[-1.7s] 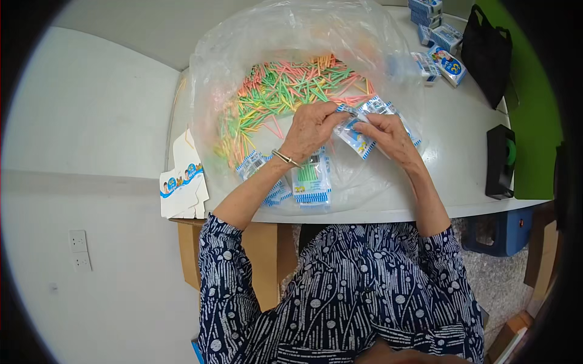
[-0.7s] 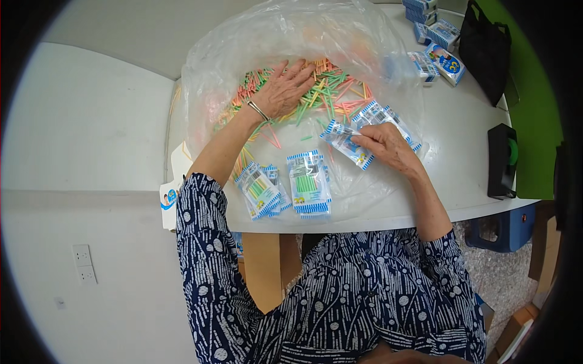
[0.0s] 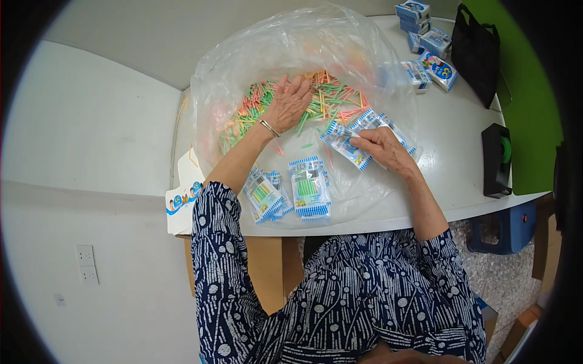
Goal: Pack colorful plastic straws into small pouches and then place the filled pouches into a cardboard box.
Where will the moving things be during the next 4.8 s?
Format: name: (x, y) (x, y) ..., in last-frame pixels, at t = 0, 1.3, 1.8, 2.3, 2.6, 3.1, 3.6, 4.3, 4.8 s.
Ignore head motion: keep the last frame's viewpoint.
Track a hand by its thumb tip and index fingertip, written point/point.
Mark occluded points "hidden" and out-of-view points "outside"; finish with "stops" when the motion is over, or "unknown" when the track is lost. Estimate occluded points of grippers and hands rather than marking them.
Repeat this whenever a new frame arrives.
blue and white pouch: (347, 145) (335, 85) (329, 79) (337, 118) (337, 122) (339, 123) (337, 119) (341, 120) (334, 123)
small bunch of colorful straws: hidden (307, 101) (280, 83) (282, 79) (297, 88) (313, 96) (320, 100) (341, 124) (335, 129)
left hand: (302, 104)/(309, 92) (309, 91)/(311, 89) (289, 77)/(294, 79) (273, 63)/(290, 66) (292, 66)/(321, 72) (318, 87)/(335, 90) (298, 70)/(311, 74) (333, 97)/(338, 87) (330, 107)/(324, 87)
right hand: (354, 141)/(369, 152) (334, 86)/(326, 83) (335, 77)/(327, 78) (344, 117)/(337, 122) (344, 123)/(336, 127) (346, 124)/(336, 123) (345, 120)/(337, 122) (349, 113)/(336, 113) (338, 127)/(332, 129)

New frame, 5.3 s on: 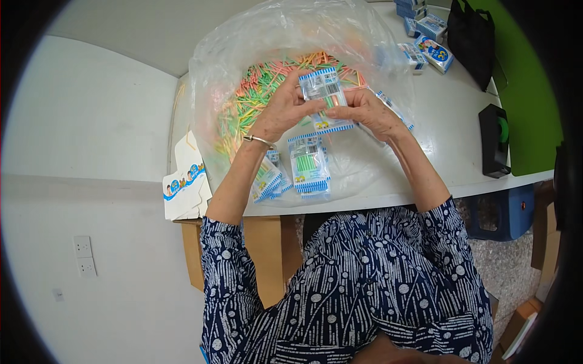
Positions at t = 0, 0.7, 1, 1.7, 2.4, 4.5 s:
blue and white pouch: (325, 100) (322, 106) (300, 130) (305, 156) (304, 155) (279, 154)
small bunch of colorful straws: (327, 105) (323, 112) (302, 136) (305, 155) (304, 154) hidden
stack of filled pouches: (309, 166) (309, 166) (309, 166) (305, 163) (303, 162) (273, 161)
small stack of filled pouches: (270, 177) (270, 177) (270, 177) (262, 168) (253, 169) hidden
left hand: (326, 103)/(318, 74) (317, 103)/(305, 73) (307, 122)/(302, 105) (259, 168)/(246, 168) (298, 161)/(285, 156) (285, 168)/(260, 157)
right hand: (329, 111)/(325, 109) (327, 113)/(320, 113) (319, 129)/(329, 142) (311, 159)/(329, 152) (310, 159)/(329, 156) (281, 147)/(279, 140)

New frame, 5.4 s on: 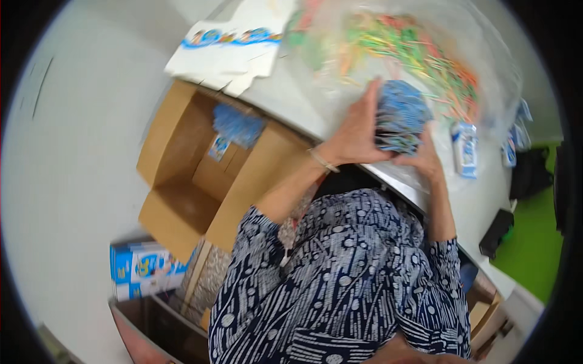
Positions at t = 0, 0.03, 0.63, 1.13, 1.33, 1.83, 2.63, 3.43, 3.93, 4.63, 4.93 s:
stack of filled pouches: (401, 116) (401, 117) (398, 115) (398, 114) (397, 116) (411, 125) (219, 162) (265, 155) (239, 172) (234, 170) (232, 170)
row of blue filled pouches: (238, 125) (238, 125) (238, 125) (238, 125) (238, 125) (238, 125) (238, 125) (238, 125) (238, 125) (247, 125) (253, 125)
left hand: (399, 154)/(384, 81) (396, 154)/(380, 80) (384, 152)/(381, 70) (392, 147)/(416, 82) (392, 134)/(421, 80) (404, 150)/(420, 118) (221, 165)/(211, 147) (264, 160)/(266, 143) (240, 174)/(232, 160) (238, 174)/(225, 161) (236, 175)/(224, 164)
right hand: (397, 167)/(415, 104) (393, 166)/(412, 103) (386, 155)/(403, 101) (380, 147)/(398, 97) (376, 149)/(399, 98) (383, 147)/(412, 97) (400, 157)/(423, 102) (401, 159)/(426, 104) (304, 183)/(293, 160) (264, 150)/(249, 145) (263, 155)/(249, 150)

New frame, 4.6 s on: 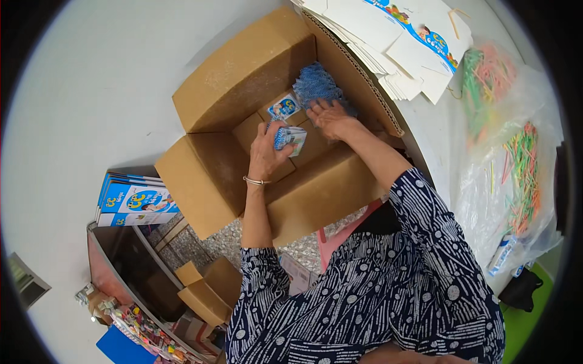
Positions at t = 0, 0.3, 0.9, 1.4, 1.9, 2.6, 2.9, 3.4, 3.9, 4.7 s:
stack of filled pouches: (289, 139) (286, 140) (293, 142) (306, 130) (316, 114) (334, 110) (334, 106) (333, 108) (331, 107) (323, 102)
left hand: (291, 145)/(282, 125) (289, 147)/(280, 127) (295, 150)/(286, 130) (307, 135)/(301, 113) (317, 120)/(315, 97) (335, 118)/(339, 102) (335, 113)/(330, 92) (321, 123)/(313, 106) (322, 122)/(310, 106) (308, 93)/(283, 92)
right hand: (326, 127)/(308, 112) (317, 128)/(302, 114) (321, 133)/(319, 124) (325, 133)/(323, 124) (328, 138)/(329, 135) (324, 134)/(324, 126) (316, 125)/(315, 123) (323, 133)/(323, 132) (336, 127)/(331, 125) (358, 202)/(345, 185)

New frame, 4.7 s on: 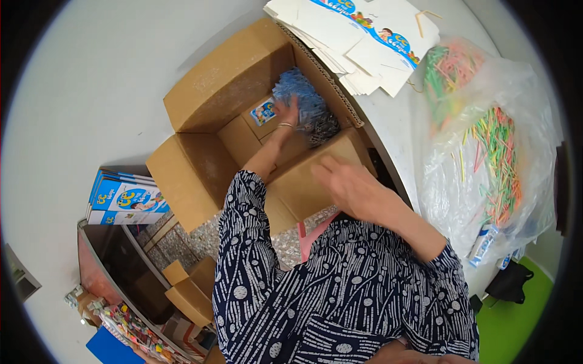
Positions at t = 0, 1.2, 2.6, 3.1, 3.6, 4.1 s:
blue and white pouch: (483, 245) (482, 229) (494, 231) (484, 234) (504, 206) (520, 152)
large clear plastic bag of straws: (487, 159) (487, 159) (487, 159) (487, 159) (487, 159) (476, 150)
left hand: (296, 97)/(274, 96) (456, 159)/(472, 143) (491, 215)/(493, 211) (486, 210)/(488, 207) (497, 119)/(496, 110) (443, 75)/(462, 28)
right hand: (333, 187)/(321, 172) (485, 224)/(490, 222) (488, 229)/(491, 224) (481, 225)/(476, 229) (502, 204)/(496, 213) (521, 154)/(514, 155)

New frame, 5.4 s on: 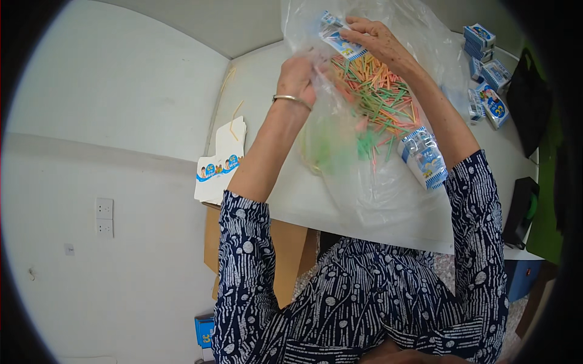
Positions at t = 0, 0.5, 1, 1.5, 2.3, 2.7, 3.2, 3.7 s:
blue and white pouch: (340, 36) (346, 54) (299, 184) (312, 205) (337, 144) (299, 230) (353, 201) (355, 217)
large clear plastic bag of straws: (373, 105) (345, 114) (344, 110) (348, 117) (353, 106) (353, 118) (344, 118) (344, 118)
left hand: (316, 52)/(318, 47) (236, 95)/(231, 89) (261, 109)/(259, 101) (261, 156)/(261, 153) (283, 128)/(282, 124) (238, 114)/(235, 101) (338, 158)/(341, 138) (341, 148)/(343, 137)
right hand: (345, 36)/(344, 37) (355, 55)/(354, 61) (305, 172)/(305, 166) (314, 198)/(320, 194) (342, 144)/(338, 143) (299, 227)/(301, 221) (361, 205)/(363, 200) (362, 218)/(365, 215)

